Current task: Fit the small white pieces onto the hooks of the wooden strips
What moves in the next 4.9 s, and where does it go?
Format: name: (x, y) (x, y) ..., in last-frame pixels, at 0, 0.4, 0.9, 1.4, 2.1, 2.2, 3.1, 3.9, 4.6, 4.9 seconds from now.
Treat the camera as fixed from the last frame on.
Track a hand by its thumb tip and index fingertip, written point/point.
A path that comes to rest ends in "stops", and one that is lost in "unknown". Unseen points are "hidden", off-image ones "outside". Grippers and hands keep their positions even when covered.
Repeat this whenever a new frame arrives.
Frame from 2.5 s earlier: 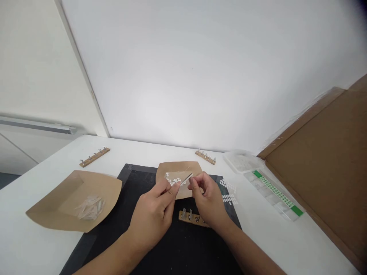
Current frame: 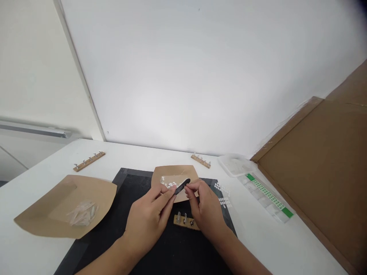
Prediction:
black nail file: (177, 191) (178, 191) (177, 200) (177, 200) (179, 203) (179, 201) (178, 198) (180, 199) (178, 197) (178, 195)
clear artificial nail tip: (186, 187) (187, 188) (186, 190) (184, 195) (185, 193) (184, 196) (185, 190) (182, 198) (182, 194) (182, 192)
left hand: (171, 197)/(179, 186) (167, 198)/(180, 186) (178, 211)/(184, 201) (177, 206)/(181, 210) (178, 207)/(179, 217) (177, 206)/(181, 212) (176, 204)/(184, 203) (177, 205)/(184, 202) (177, 202)/(183, 201) (177, 201)/(183, 198)
right hand: (189, 188)/(187, 191) (190, 189)/(190, 193) (189, 190)/(190, 195) (186, 194)/(188, 201) (188, 192)/(190, 198) (187, 193)/(189, 200) (187, 192)/(189, 200) (187, 194)/(189, 202) (187, 191)/(189, 198) (185, 190)/(188, 198)

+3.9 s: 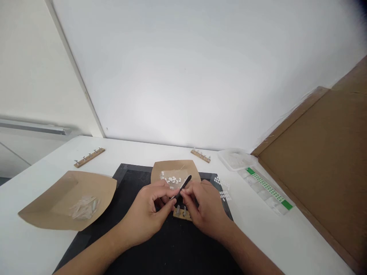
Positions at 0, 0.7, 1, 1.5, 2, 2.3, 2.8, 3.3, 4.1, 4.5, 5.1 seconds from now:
black nail file: (179, 192) (178, 190) (178, 188) (178, 189) (179, 190) (179, 189) (178, 187) (177, 186) (152, 169) (137, 173) (133, 194)
clear artificial nail tip: (182, 191) (182, 187) (181, 186) (182, 185) (182, 190) (184, 183) (185, 181) (183, 180) (191, 190) (186, 204) (184, 204)
left hand: (177, 198)/(183, 195) (177, 195)/(183, 194) (176, 194)/(182, 191) (176, 195)/(181, 191) (176, 196)/(182, 192) (176, 195)/(182, 191) (175, 194)/(182, 190) (174, 192)/(181, 188) (153, 171)/(149, 158) (136, 172)/(136, 176) (181, 208)/(184, 200)
right hand: (187, 187)/(189, 194) (186, 184)/(189, 190) (185, 183)/(187, 191) (184, 182)/(187, 189) (185, 186)/(188, 193) (187, 183)/(189, 191) (186, 181)/(188, 188) (186, 181)/(187, 188) (193, 189)/(194, 196) (188, 202)/(194, 208) (188, 202)/(194, 214)

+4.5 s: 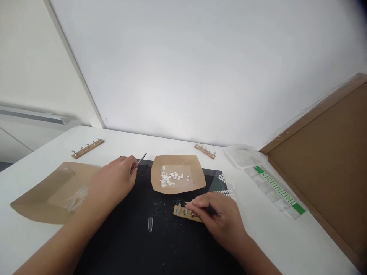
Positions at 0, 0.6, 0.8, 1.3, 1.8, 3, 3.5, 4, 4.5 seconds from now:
black nail file: (135, 168) (131, 190) stops
clear artificial nail tip: (187, 204) (185, 205) (187, 207) (191, 209) (190, 211) (194, 213) hidden hidden hidden
left hand: (134, 167)/(134, 171) (182, 210)/(185, 201) (186, 208)/(192, 207) (192, 214)/(196, 208) (194, 215)/(192, 213) (180, 205)/(192, 201) (173, 213)/(197, 201) (179, 216)/(191, 213) (179, 218)/(191, 216)
right hand: (190, 204)/(197, 209) (190, 204)/(196, 218) (193, 206)/(198, 222) (190, 212)/(199, 226) (186, 216)/(196, 214) (190, 226)/(205, 210) (188, 224)/(202, 210) (189, 218)/(202, 210) (188, 222)/(202, 213)

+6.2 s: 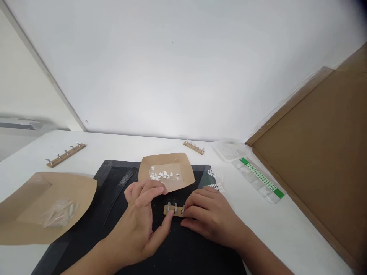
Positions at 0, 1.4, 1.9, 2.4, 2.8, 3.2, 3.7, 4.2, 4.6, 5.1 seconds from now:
clear artificial nail tip: hidden hidden (135, 233) (135, 233) (141, 217) (147, 200) (155, 178) (155, 183) (154, 181) (165, 169)
left hand: (161, 208)/(165, 191) (147, 188)/(144, 189) (143, 184)/(129, 184) (137, 176)/(127, 170) (127, 170)/(129, 167) (129, 169)/(131, 169) (154, 190)/(162, 176) (156, 187)/(159, 181) (153, 183)/(157, 183) (136, 170)/(138, 158)
right hand: (182, 221)/(187, 217) (183, 210)/(191, 221) (184, 214)/(190, 223) (184, 222)/(183, 218) (132, 243)/(131, 239) (134, 231)/(136, 236) (152, 174)/(164, 164) (149, 178)/(159, 177) (153, 177)/(153, 179) (165, 166)/(166, 169)

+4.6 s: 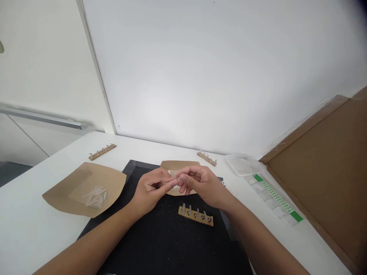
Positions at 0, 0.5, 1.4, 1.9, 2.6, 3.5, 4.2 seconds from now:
black nail file: hidden hidden (148, 182) (157, 166) (175, 175) stops
clear artificial nail tip: (178, 180) (185, 172) (183, 175) (182, 173) (182, 171) (183, 168) (181, 168)
left hand: (176, 182)/(178, 183) (160, 170)/(161, 161) (147, 184)/(145, 186) (157, 165)/(156, 166) (179, 176)/(180, 171) (179, 178)/(177, 172) (177, 177)/(176, 171)
right hand: (179, 175)/(176, 178) (185, 170)/(185, 172) (185, 175)/(188, 179) (184, 172)/(186, 176) (184, 172)/(184, 177) (187, 170)/(187, 176) (184, 168)/(186, 176)

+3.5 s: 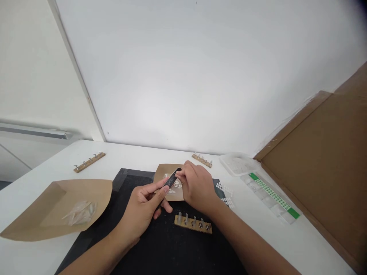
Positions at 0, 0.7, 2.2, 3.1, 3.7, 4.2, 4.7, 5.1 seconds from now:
black nail file: (168, 184) (167, 184) (165, 182) (164, 185) (161, 180) stops
clear artificial nail tip: (176, 174) (174, 175) (171, 174) (169, 179) (167, 176) (165, 175) stops
left hand: (171, 186)/(170, 178) (169, 185)/(169, 177) (166, 186)/(167, 177) (164, 189)/(174, 185) (160, 188)/(171, 176) (160, 185)/(170, 175) (160, 183)/(168, 191) (160, 183)/(166, 195)
right hand: (180, 176)/(180, 183) (177, 174)/(179, 182) (175, 175)/(178, 183) (174, 176)/(178, 184) (171, 174)/(175, 183) (169, 172)/(172, 181) (169, 171)/(172, 178) (168, 171)/(172, 178)

